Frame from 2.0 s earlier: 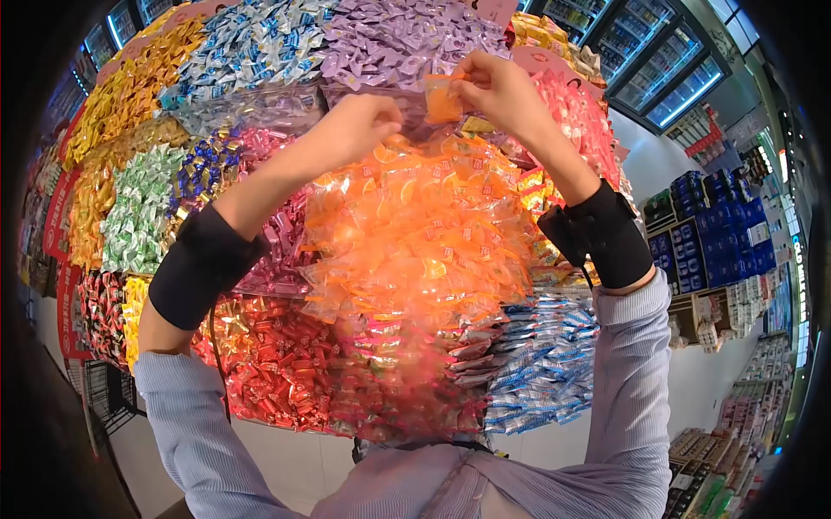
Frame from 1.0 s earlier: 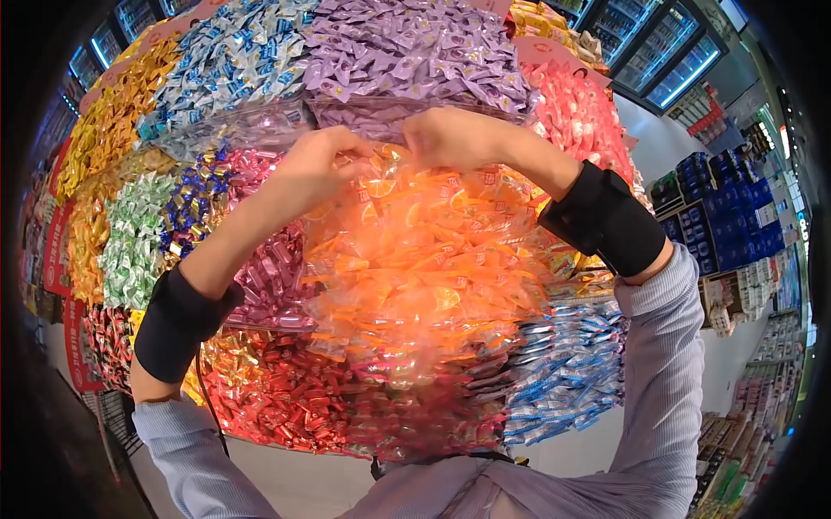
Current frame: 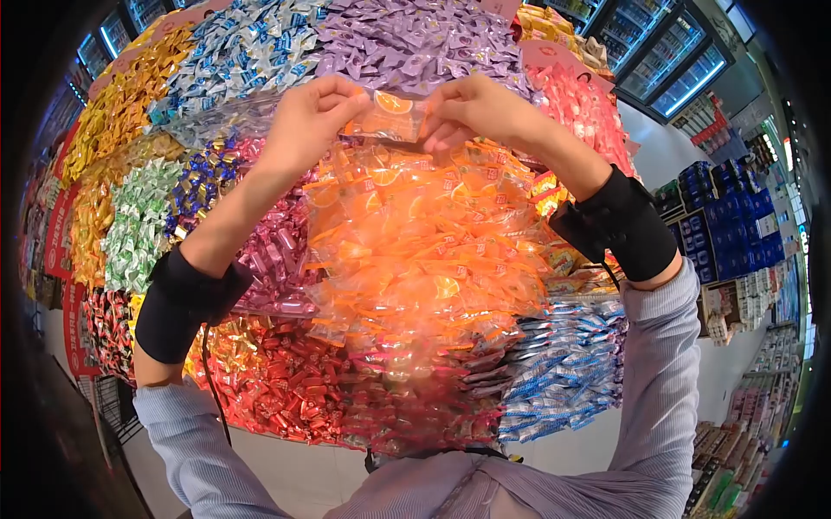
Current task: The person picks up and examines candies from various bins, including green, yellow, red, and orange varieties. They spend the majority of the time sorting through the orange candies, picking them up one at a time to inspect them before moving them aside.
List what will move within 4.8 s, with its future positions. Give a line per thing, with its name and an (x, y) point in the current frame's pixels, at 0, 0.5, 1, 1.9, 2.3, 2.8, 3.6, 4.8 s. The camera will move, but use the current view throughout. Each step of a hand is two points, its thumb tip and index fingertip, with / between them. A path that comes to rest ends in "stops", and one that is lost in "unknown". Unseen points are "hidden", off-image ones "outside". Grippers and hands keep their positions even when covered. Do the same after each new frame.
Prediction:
orange candy packet: (387, 117) (394, 153) (401, 148) (401, 91) (410, 125) (409, 130) (396, 153) hidden
left hand: (363, 99)/(363, 103) (355, 198)/(363, 190) (352, 160)/(345, 145) (383, 125)/(375, 119) (369, 148)/(368, 129) (379, 163)/(382, 143) (395, 158)/(394, 154) (281, 181)/(279, 168)
right hand: (422, 109)/(424, 122) (418, 131)/(407, 117) (439, 122)/(429, 109) (421, 90)/(411, 81) (422, 122)/(412, 113) (418, 122)/(407, 114) (408, 147)/(397, 148) (391, 188)/(369, 178)

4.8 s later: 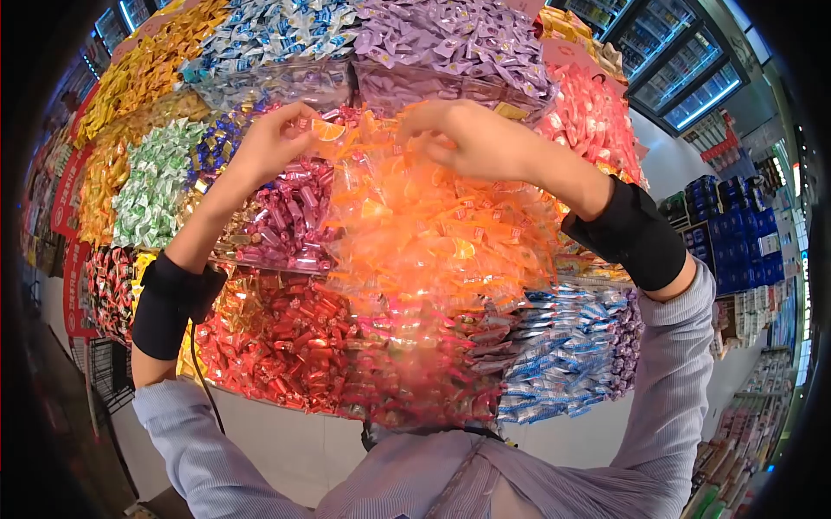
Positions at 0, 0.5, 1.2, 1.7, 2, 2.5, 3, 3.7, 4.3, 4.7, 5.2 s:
orange candy packet: (335, 134) (347, 166) (360, 167) (361, 155) hidden hidden hidden hidden hidden hidden hidden
left hand: (313, 138)/(312, 127) (326, 171)/(335, 154) (359, 157)/(364, 154) (357, 162)/(360, 156) (294, 126)/(286, 123) (334, 113)/(332, 103) (341, 107)/(336, 102) (330, 180)/(323, 158) (398, 245)/(392, 238) (402, 247)/(402, 237) (397, 243)/(396, 229)
right hand: (423, 146)/(403, 136) (395, 207)/(388, 204) (416, 201)/(390, 189) (501, 240)/(476, 226) (523, 256)/(501, 241) (524, 249)/(505, 238) (528, 250)/(509, 241) (593, 331)/(582, 326) (563, 360)/(555, 357) (553, 370)/(544, 368) (500, 381)/(490, 376)

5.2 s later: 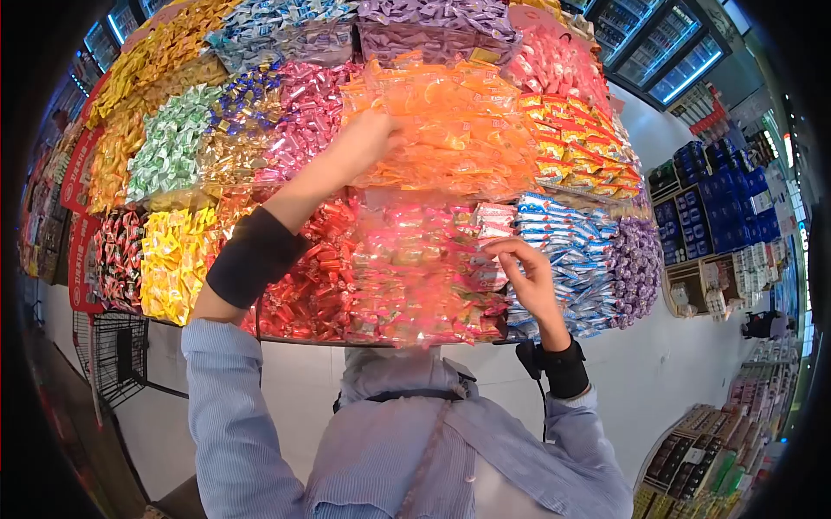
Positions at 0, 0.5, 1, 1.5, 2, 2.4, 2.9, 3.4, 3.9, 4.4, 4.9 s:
left hand: (399, 140)/(397, 131) (359, 174)/(372, 147) (346, 164)/(351, 143) (290, 193)/(298, 181) (340, 228)/(347, 213) (348, 214)/(354, 204) (363, 224)/(379, 206) (356, 213)/(364, 203) (361, 213)/(358, 212) (345, 213)/(352, 211) (301, 110)/(307, 102)
right hand: (502, 257)/(492, 253) (389, 253)/(381, 248) (382, 243)/(382, 233) (351, 217)/(353, 212) (378, 251)/(365, 236) (418, 251)/(407, 230) (424, 256)/(414, 239) (402, 241)/(400, 230) (383, 231)/(383, 228) (375, 222)/(373, 210) (373, 92)/(377, 83)

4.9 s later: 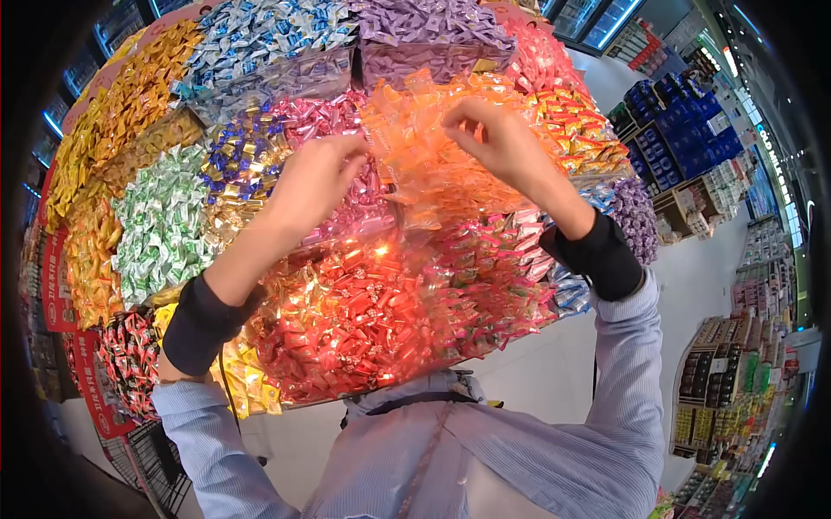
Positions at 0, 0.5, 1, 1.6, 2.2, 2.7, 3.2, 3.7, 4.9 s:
orange candy packet: hidden hidden (424, 85) (493, 204) (459, 254) (481, 169) (451, 169) (440, 164) hidden
left hand: (360, 161)/(362, 150) (327, 130)/(328, 121) (350, 138)/(354, 132) (429, 199)/(437, 195) (444, 269)/(445, 252) (435, 188)/(438, 173) (434, 164)/(429, 156) (427, 171)/(430, 166) (368, 100)/(370, 92)
right hand: (452, 135)/(451, 124) (390, 93)/(392, 86) (434, 85)/(431, 73) (505, 219)/(513, 219) (474, 265)/(471, 241) (513, 173)/(521, 158) (474, 190)/(466, 180) (457, 185)/(453, 177) (481, 171)/(472, 154)

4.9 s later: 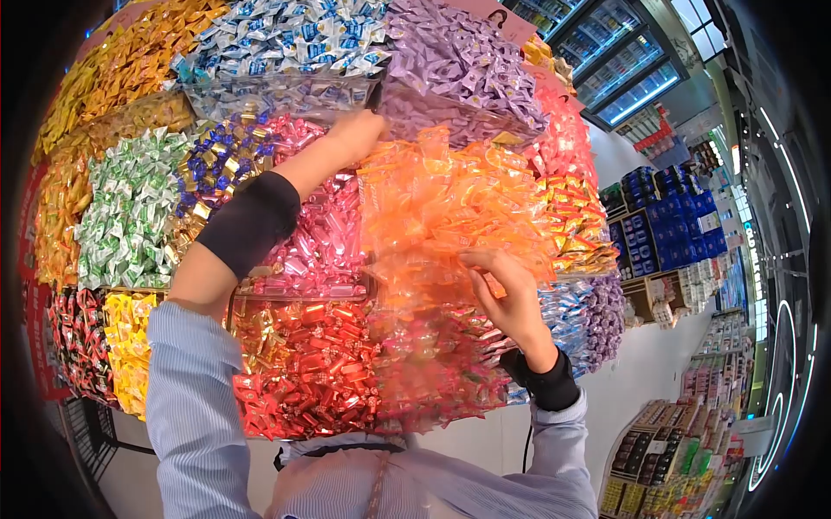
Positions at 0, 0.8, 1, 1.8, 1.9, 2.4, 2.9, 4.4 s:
orange candy packet: hidden hidden hidden (375, 135) (378, 133) (384, 129) (372, 121) (398, 155)
left hand: (374, 144)/(379, 134) (371, 147)/(366, 141) (364, 146)/(367, 140) (362, 145)/(368, 138) (364, 148)/(369, 142) (361, 151)/(370, 146) (365, 150)/(375, 141) (388, 186)/(393, 172)
right hand: (474, 276)/(470, 258) (438, 139)/(435, 131) (427, 132)/(424, 124) (396, 135)/(386, 126) (406, 132)/(397, 123) (405, 131)/(402, 122) (389, 119)/(386, 116) (406, 150)/(401, 148)

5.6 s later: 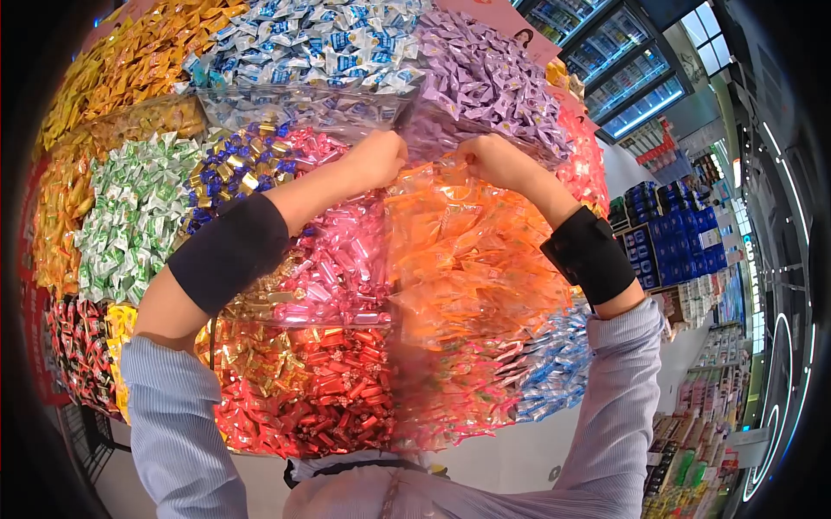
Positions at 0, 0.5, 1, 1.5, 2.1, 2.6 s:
orange candy packet: (439, 171) (458, 168) (466, 172) hidden hidden hidden
left hand: (404, 164)/(400, 161) (446, 185)/(435, 174) (390, 146)/(390, 142) (392, 156)/(390, 155) (397, 157)/(398, 150) (344, 176)/(342, 168)
right hand: (472, 171)/(463, 164) (479, 171)/(476, 164) (541, 197)/(538, 188) (487, 333)/(481, 321) (460, 348)/(454, 337) (458, 353)/(451, 343)

